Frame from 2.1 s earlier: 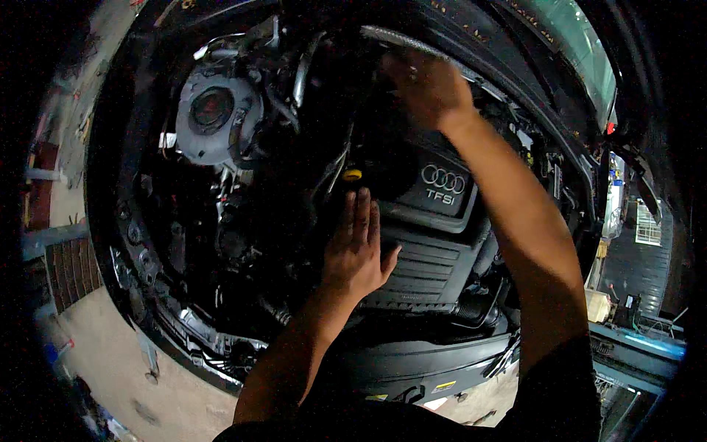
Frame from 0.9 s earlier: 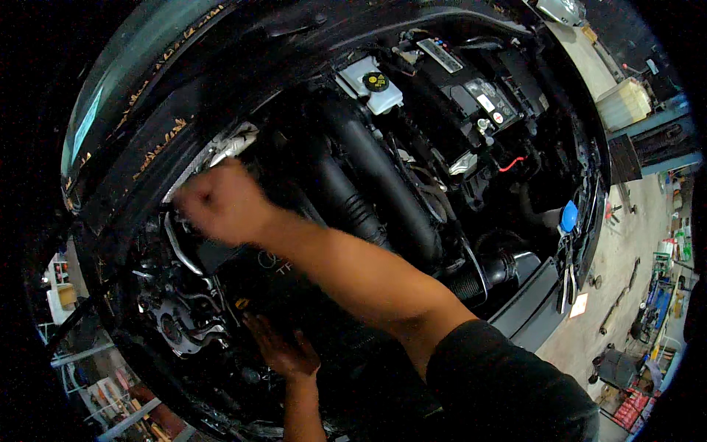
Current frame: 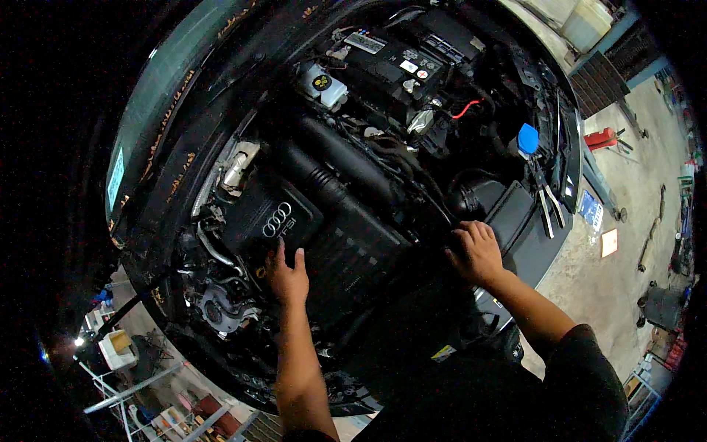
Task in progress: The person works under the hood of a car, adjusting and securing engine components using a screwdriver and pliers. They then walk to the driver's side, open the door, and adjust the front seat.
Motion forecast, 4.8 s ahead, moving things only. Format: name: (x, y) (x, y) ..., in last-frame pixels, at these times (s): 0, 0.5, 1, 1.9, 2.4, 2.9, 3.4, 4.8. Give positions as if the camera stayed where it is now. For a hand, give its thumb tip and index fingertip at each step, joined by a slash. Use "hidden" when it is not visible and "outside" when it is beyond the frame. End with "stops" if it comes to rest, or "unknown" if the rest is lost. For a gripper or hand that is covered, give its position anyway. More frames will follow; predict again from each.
black round oil filler cap: hidden hidden hidden hidden hidden (236, 231) (231, 229) (231, 214)
left hand: (299, 250)/(281, 239) (267, 217)/(250, 208) (271, 190)/(247, 187) (270, 210)/(261, 201) (245, 199)/(238, 199) (249, 243)/(229, 209) (245, 234)/(228, 213) (236, 205)/(232, 212)
right hand: (455, 249)/(458, 233) (456, 251)/(454, 231) (462, 259)/(455, 245) (462, 243)/(462, 232) (478, 238)/(477, 228) (468, 242)/(468, 229) (466, 240)/(467, 231) (477, 237)/(475, 229)

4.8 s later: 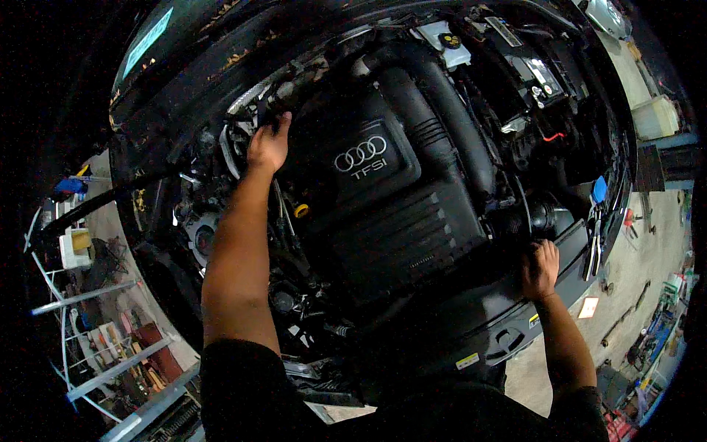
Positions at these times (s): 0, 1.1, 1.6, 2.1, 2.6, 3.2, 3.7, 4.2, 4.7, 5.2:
black round oil filler cap: (274, 128) hidden (303, 125) (272, 165) (288, 153) (293, 154) (314, 191) stops
left hand: (288, 120)/(272, 127) (281, 140)/(275, 130) (283, 146)/(262, 132) (324, 348)/(305, 338) (327, 345)/(310, 336) (325, 344)/(311, 333) (323, 339)/(309, 329) (319, 325)/(304, 315) (410, 357)/(399, 339) (446, 380)/(435, 366)
right hand: (530, 255)/(534, 247) (290, 130)/(295, 120) (304, 136)/(303, 117) (303, 170)/(267, 144) (318, 157)/(289, 131) (312, 159)/(294, 122) (334, 205)/(363, 156) (382, 279)/(388, 233) (541, 374)/(559, 364) (593, 257)/(606, 241)

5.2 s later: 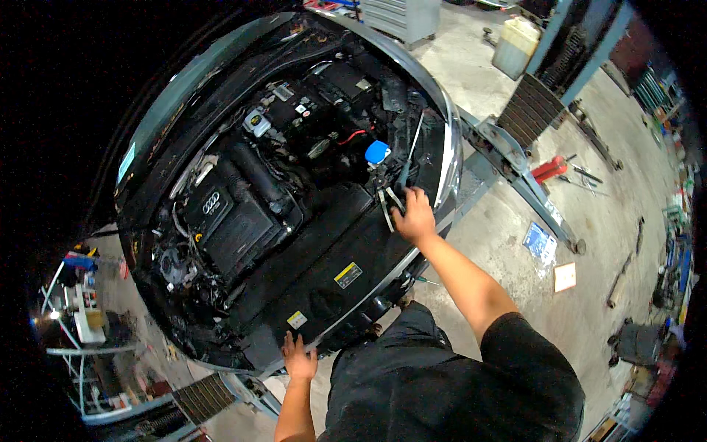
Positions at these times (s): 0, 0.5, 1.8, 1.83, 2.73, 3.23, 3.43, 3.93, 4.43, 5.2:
metal hose clamp pliers: (386, 198) (386, 198) (353, 337) (358, 336) (440, 361) (436, 364) (434, 361) (432, 360) (433, 339) outside
short green-handled screwdriver: (425, 280) (425, 280) (425, 280) (425, 280) (425, 280) (425, 280) (423, 278) (467, 315) (478, 335) outside
long screwdriver with dark blue-gray handle: (410, 158) (414, 147) (370, 360) (365, 365) (454, 364) (444, 360) (440, 358) (432, 355) (442, 335) outside
left hand: (314, 351)/(299, 336) (332, 401)/(319, 402) (357, 343)/(366, 318) (365, 346)/(374, 323) (448, 344)/(448, 347) (420, 383)/(421, 386) (414, 386)/(415, 390) (433, 364)/(431, 363) (454, 339)/(444, 331) outside
right hand: (395, 208)/(407, 188) (400, 172)/(416, 164) (385, 361)/(391, 355) (387, 367)/(395, 359) (465, 332)/(466, 335) (422, 297)/(421, 291) (419, 293)/(417, 286) (464, 330)/(465, 327) (482, 344)/(481, 335) outside

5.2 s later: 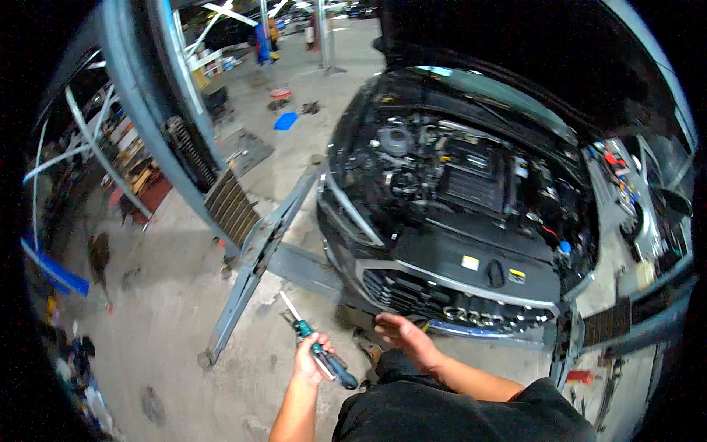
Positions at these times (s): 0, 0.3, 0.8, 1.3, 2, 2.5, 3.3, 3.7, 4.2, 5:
metal hose clamp pliers: (310, 348) (239, 388) (205, 437) outside outside outside outside outside outside (531, 356)
short green-handled screwdriver: (305, 330) (225, 372) (185, 431) outside outside hidden outside outside outside (548, 380)
long screwdriver with dark blue-gray handle: (320, 351) (250, 385) (208, 429) outside outside hidden outside outside outside (547, 382)
left hand: (315, 335)/(317, 339) (237, 376)/(240, 379) (195, 430)/(193, 426) outside outside unknown
right hand: (402, 325)/(383, 316) (343, 231)/(310, 245) (254, 278)/(253, 293) (271, 312)/(274, 317) outside outside outside outside outside (537, 397)/(535, 402)

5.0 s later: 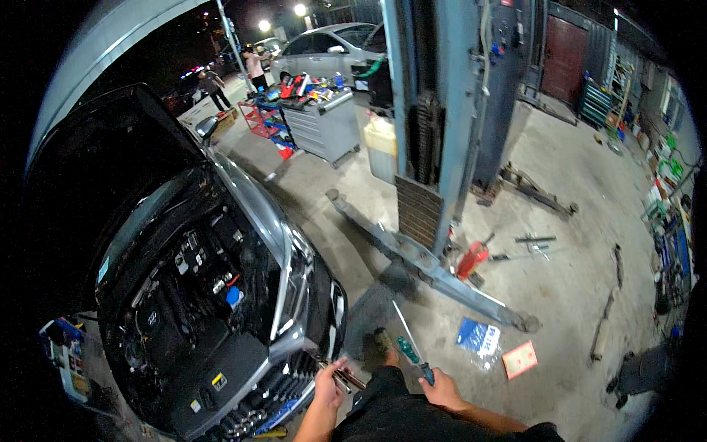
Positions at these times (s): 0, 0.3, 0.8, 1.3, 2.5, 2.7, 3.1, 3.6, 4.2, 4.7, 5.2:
metal hose clamp pliers: (336, 373) (332, 281) (299, 187) (281, 157) (307, 102) (312, 98) hidden hidden hidden hidden hidden
short green-handled screwdriver: (409, 352) (397, 266) (355, 199) (338, 150) (358, 126) (370, 121) (366, 110) (300, 96) (234, 126) (224, 141) (206, 118)
long screwdriver with dark blue-gray handle: (416, 349) (404, 262) (361, 198) (343, 149) (363, 126) (374, 121) (369, 109) (306, 93) (232, 125) (221, 142) (206, 117)
left hand: (338, 362)/(341, 360) (329, 276)/(335, 273) (297, 184)/(303, 183) (277, 152)/(284, 153) (309, 103)/(304, 101) (316, 99)/(311, 98) (317, 103)/(315, 101) (298, 95)/(298, 95) (238, 123)/(238, 126) (226, 138)/(224, 142) (208, 117)/(207, 119)
right hand: (419, 380)/(431, 377) (411, 291)/(423, 291) (370, 211)/(379, 212) (341, 157)/(349, 159) (355, 132)/(356, 133) (367, 126)/(367, 127) (362, 115)/(362, 116) (304, 95)/(307, 96) (267, 111)/(270, 112) (241, 103)/(241, 103) (258, 122)/(261, 123)

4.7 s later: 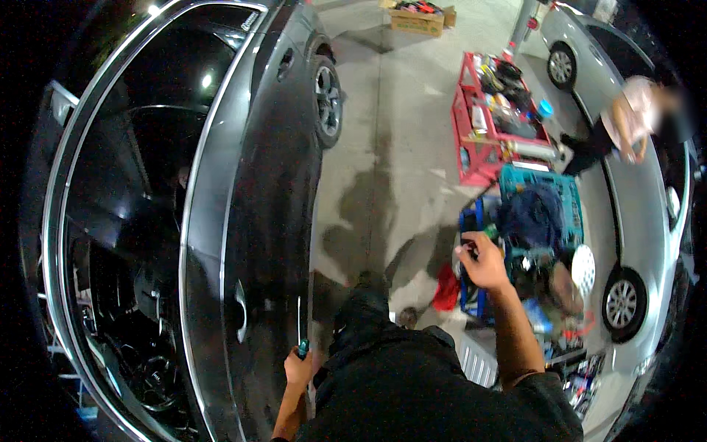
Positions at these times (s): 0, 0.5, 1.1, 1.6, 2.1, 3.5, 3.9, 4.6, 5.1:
short green-handled screwdriver: (303, 348) (330, 94) (353, 16) outside outside (215, 30) (191, 46) (143, 92) (122, 133)
long screwdriver with dark blue-gray handle: (299, 331) (336, 82) (357, 12) outside outside (211, 32) (187, 48) (140, 95) (120, 135)
left hand: (311, 349)/(302, 350) (337, 93)/(334, 95) (359, 15)/(359, 16) outside outside (217, 27)/(216, 30) (192, 44)/(191, 47) (143, 91)/(144, 94) (121, 130)/(122, 135)
right hand: (459, 251)/(466, 238) (462, 232)/(464, 240) (437, 36)/(442, 41) (426, 54)/(426, 56) (375, 8)/(378, 10) (245, 14)/(246, 13) (232, 33)/(234, 32) (139, 94)/(140, 97) (116, 125)/(117, 127)

